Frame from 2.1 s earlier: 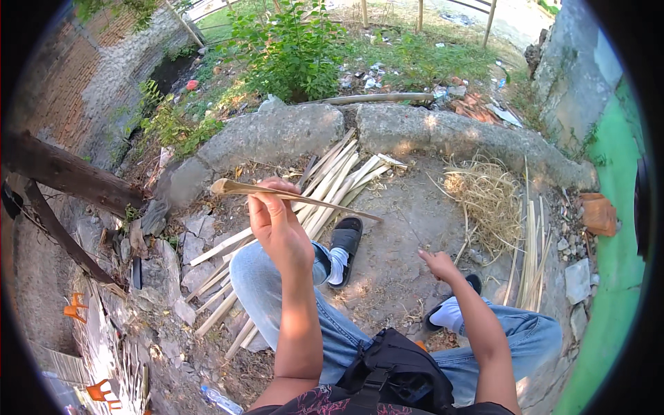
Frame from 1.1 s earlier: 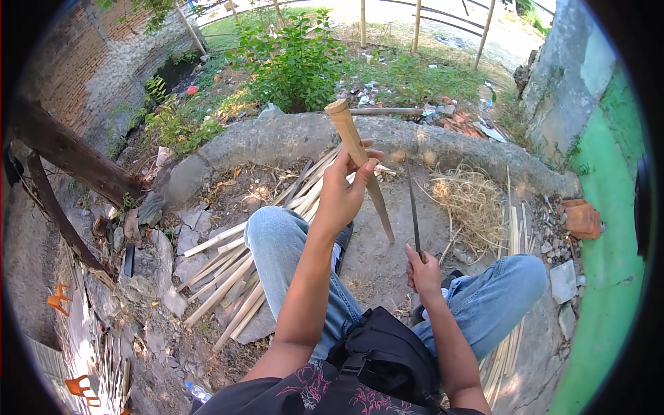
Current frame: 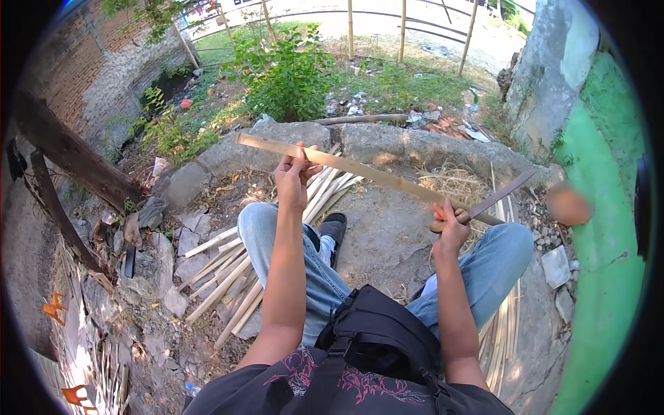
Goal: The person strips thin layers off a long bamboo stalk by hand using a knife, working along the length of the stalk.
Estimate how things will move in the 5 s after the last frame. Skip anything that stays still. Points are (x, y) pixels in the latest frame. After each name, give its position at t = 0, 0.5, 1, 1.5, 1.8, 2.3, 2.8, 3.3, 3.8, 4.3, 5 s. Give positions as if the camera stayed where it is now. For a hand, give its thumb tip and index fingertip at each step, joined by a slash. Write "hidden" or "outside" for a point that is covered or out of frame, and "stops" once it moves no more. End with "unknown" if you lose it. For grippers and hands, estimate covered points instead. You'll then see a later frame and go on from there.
long knife with wooden handle: (490, 200) (439, 211) (418, 194) (439, 177) (457, 178) (455, 183) (466, 187) (460, 189) (467, 180) (545, 237) (499, 340)
tan bamboo strip with node end: (368, 173) (300, 198) (340, 177) (394, 157) (423, 149) (432, 144) (430, 152) (399, 133) (343, 128) (245, 167) hidden
left hand: (303, 149)/(304, 140) (350, 209)/(344, 196) (349, 174)/(347, 165) (399, 202)/(393, 180) (405, 260)/(404, 252) (396, 255)/(396, 257) (392, 225)/(399, 231) (384, 186)/(387, 187) (339, 187)/(339, 172) (220, 258)/(220, 262) (232, 236)/(218, 232)
right hand: (448, 198)/(455, 211) (414, 217)/(419, 222) (393, 233)/(403, 238) (397, 226)/(413, 228) (409, 216)/(423, 221) (416, 212)/(425, 220) (429, 207)/(434, 216) (424, 213)/(432, 222) (433, 213)/(441, 224) (519, 271)/(516, 291) (480, 357)/(482, 360)

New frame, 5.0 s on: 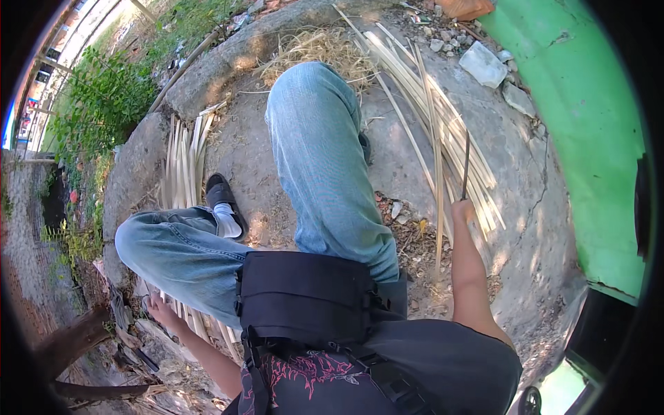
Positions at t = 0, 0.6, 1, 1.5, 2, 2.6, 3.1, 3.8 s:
long knife with wooden handle: (466, 171) (469, 173) (449, 176) (478, 161) (478, 164) (477, 163) (506, 151) (507, 19)
pale flat bamboo strip: hidden hidden hidden hidden hidden (450, 143) (460, 120) (446, 38)
left hand: (152, 291)/(147, 295) (94, 252)/(94, 249) (95, 251)/(96, 247) (94, 256)/(95, 253) (94, 256)/(95, 252) (98, 256)/(100, 250) (100, 256)/(101, 248) (125, 150)/(118, 140)
right hand: (457, 200)/(461, 201) (459, 195)/(466, 198) (445, 199)/(454, 200) (468, 184)/(473, 188) (465, 190)/(476, 191) (473, 190)/(480, 192) (513, 187)/(518, 188) (479, 55)/(495, 58)

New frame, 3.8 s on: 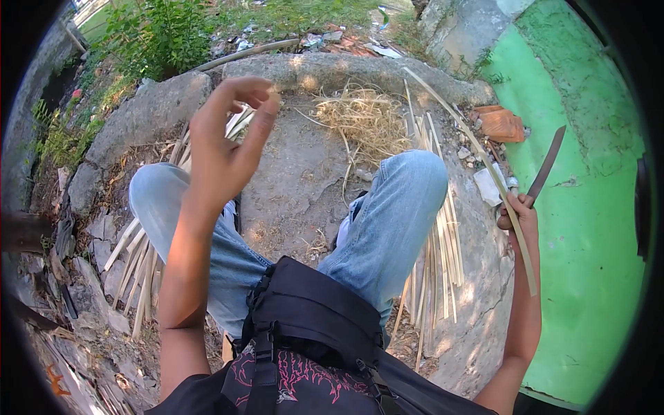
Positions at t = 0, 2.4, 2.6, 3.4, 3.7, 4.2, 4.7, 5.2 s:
long knife with wooden handle: (541, 176) (315, 170) (307, 156) (287, 161) (275, 171) (242, 175) (281, 165) (237, 178)
pale flat bamboo strip: (490, 166) hidden (137, 203) (114, 205) (153, 222) (140, 205) (159, 199) (138, 198)
right hand: (510, 191)/(519, 197) (329, 175)/(332, 171) (320, 179)/(320, 171) (313, 186)/(309, 176) (299, 201)/(293, 187) (285, 202)/(275, 192) (297, 194)/(292, 186) (284, 213)/(273, 203)

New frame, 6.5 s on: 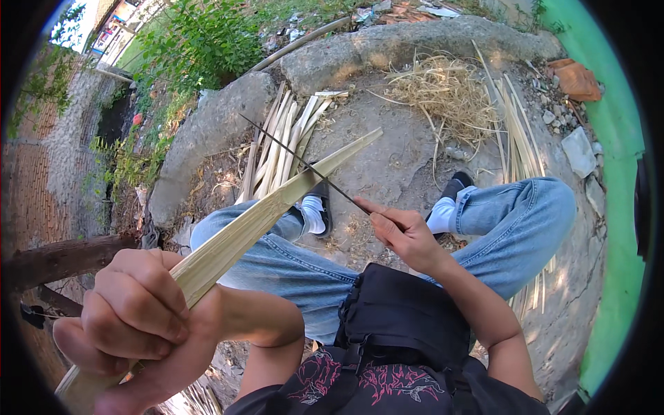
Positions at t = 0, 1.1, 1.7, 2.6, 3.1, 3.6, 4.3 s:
long knife with wooden handle: (324, 178) (344, 165) (344, 170) (328, 171) (312, 180) (359, 160) (355, 168)
pale flat bamboo strip: (233, 237) (236, 256) (199, 240) (216, 212) (199, 210) (171, 218) (221, 204)
left hand: outside/(124, 348) (141, 410)/(152, 364) (103, 400)/(112, 324) (59, 323)/(94, 289) (55, 308)/(84, 265) (62, 275)/(90, 262) (60, 292)/(85, 284)
right hand: (377, 212)/(364, 195) (388, 201)/(375, 186) (382, 204)/(373, 191) (368, 213)/(356, 198) (358, 205)/(349, 189) (376, 187)/(370, 182) (375, 193)/(367, 184)

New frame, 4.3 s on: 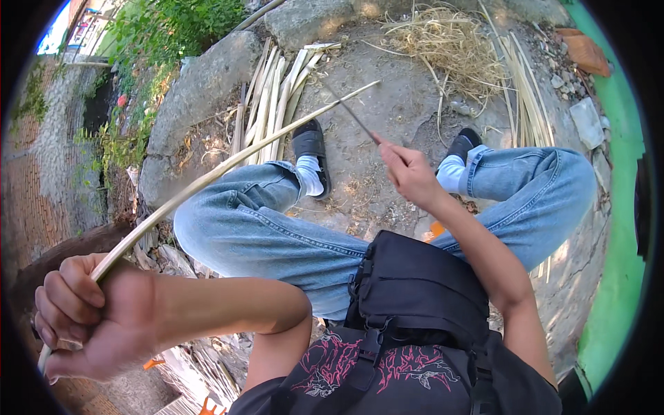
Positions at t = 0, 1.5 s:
long knife with wooden handle: (359, 122) (349, 132)
pale flat bamboo strip: (192, 189) (217, 179)
right hand: (384, 151)/(372, 140) (371, 160)/(360, 144)

